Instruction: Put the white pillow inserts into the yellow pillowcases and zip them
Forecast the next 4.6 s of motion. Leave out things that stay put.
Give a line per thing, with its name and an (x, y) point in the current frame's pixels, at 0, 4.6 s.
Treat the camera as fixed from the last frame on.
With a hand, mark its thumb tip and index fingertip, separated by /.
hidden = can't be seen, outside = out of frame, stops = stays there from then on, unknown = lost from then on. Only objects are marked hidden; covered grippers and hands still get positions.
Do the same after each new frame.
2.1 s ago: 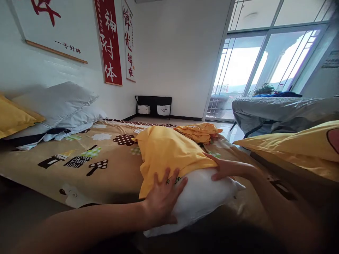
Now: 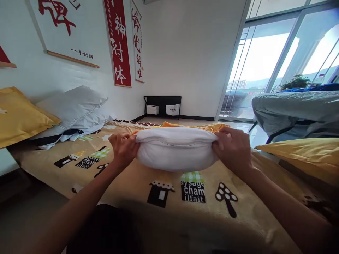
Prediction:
white pillow insert: (176, 149) (179, 142)
yellow printed pillowcase: (169, 126) (174, 119)
left hand: (137, 138)/(136, 135) (169, 131)/(171, 132)
right hand: (217, 139)/(215, 136) (182, 134)/(189, 140)

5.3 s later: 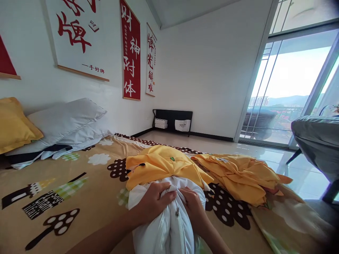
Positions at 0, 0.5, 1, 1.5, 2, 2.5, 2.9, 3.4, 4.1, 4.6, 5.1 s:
white pillow insert: (168, 215) (173, 201) (174, 206) (177, 202) (172, 204) (170, 207) (180, 208) (179, 204) (211, 202) (202, 194) (183, 197)
yellow printed pillowcase: (165, 167) (165, 167) (165, 167) (161, 160) (166, 159) (167, 161) (168, 164) (169, 163) (175, 163) (173, 159) (175, 158)
left hand: (176, 192)/(171, 200) (174, 167)/(171, 173) (177, 172)/(174, 178) (161, 175)/(163, 175) (155, 174)/(156, 173) (161, 169)/(158, 171) (162, 187)/(163, 187) (147, 193)/(153, 182) (178, 186)/(183, 184) (166, 181)/(169, 175) (161, 176)/(163, 176)
right hand: (172, 193)/(175, 206) (175, 225)/(187, 184) (186, 215)/(172, 186) (192, 199)/(181, 185) (186, 205)/(171, 186) (184, 210)/(166, 187) (193, 197)/(179, 179) (196, 190)/(186, 175) (225, 177)/(222, 170) (219, 178)/(217, 169) (192, 197)/(184, 176)

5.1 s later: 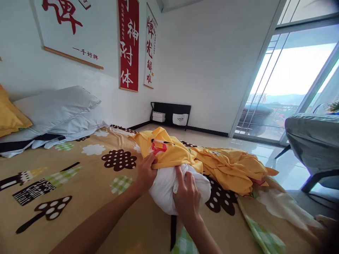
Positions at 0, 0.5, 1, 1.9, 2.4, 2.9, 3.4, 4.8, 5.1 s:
white pillow insert: (174, 187) (173, 189) (167, 193) (160, 184) (145, 203) (145, 201) (143, 190) (125, 194) (148, 177)
yellow printed pillowcase: (167, 150) (155, 154) (156, 154) (149, 152) (141, 154) (141, 155) (139, 154) (159, 159) (150, 146)
left hand: (153, 166)/(155, 167) (156, 177)/(158, 176) (155, 171)/(156, 170) (137, 169)/(133, 175) (154, 171)/(159, 170) (144, 168)/(148, 165) (150, 159)/(146, 162) (171, 182)/(174, 176) (128, 151)/(138, 141)
right hand: (182, 186)/(176, 167) (175, 182)/(174, 167) (177, 195)/(165, 186) (190, 186)/(189, 163) (167, 193)/(157, 186) (164, 188)/(166, 197) (144, 209)/(148, 176) (169, 188)/(163, 178) (167, 194)/(169, 181)

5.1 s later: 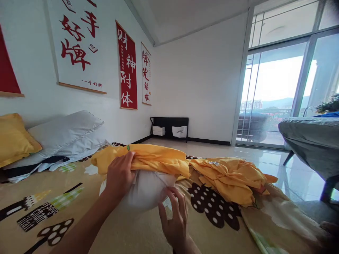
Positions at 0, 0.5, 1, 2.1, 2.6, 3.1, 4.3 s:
white pillow insert: (146, 189) (108, 211) (134, 194) (181, 191) (202, 199) (199, 202) (167, 209)
yellow printed pillowcase: (146, 160) (144, 175) (164, 162) (184, 164) (181, 171) (185, 170) outside
left hand: (127, 166)/(135, 157) (155, 193)/(159, 197) (169, 177)/(172, 183) (154, 172)/(156, 176) (164, 198)/(169, 205) (167, 184)/(169, 188) (164, 192)/(150, 196)
right hand: (163, 205)/(164, 192) (139, 221)/(144, 199) (179, 188)/(179, 180) (167, 199)/(161, 185) (167, 197)/(161, 195) (169, 198)/(163, 189) unknown

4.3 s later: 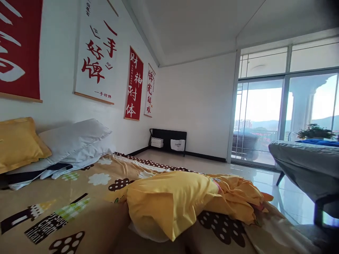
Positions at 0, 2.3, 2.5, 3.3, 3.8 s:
white pillow insert: (146, 229) (146, 229) (146, 229) (152, 155) (168, 209)
yellow printed pillowcase: (169, 199) (169, 199) (169, 199) (159, 169) (167, 153)
left hand: (183, 203)/(169, 207) (138, 185)/(126, 199) (141, 194)/(130, 212) (149, 92)/(140, 101) (199, 137)/(185, 138)

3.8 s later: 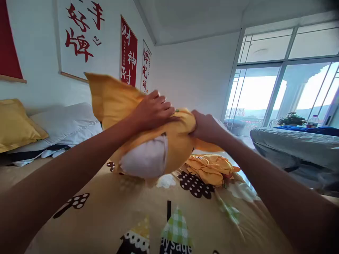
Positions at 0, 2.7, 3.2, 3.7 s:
white pillow insert: (144, 157) (176, 130) (170, 176) (170, 176)
yellow printed pillowcase: (154, 131) (176, 117) (168, 211) (171, 218)
right hand: (191, 129)/(190, 116) (216, 120)/(222, 126) (189, 198)/(184, 182) (192, 200)/(200, 209)

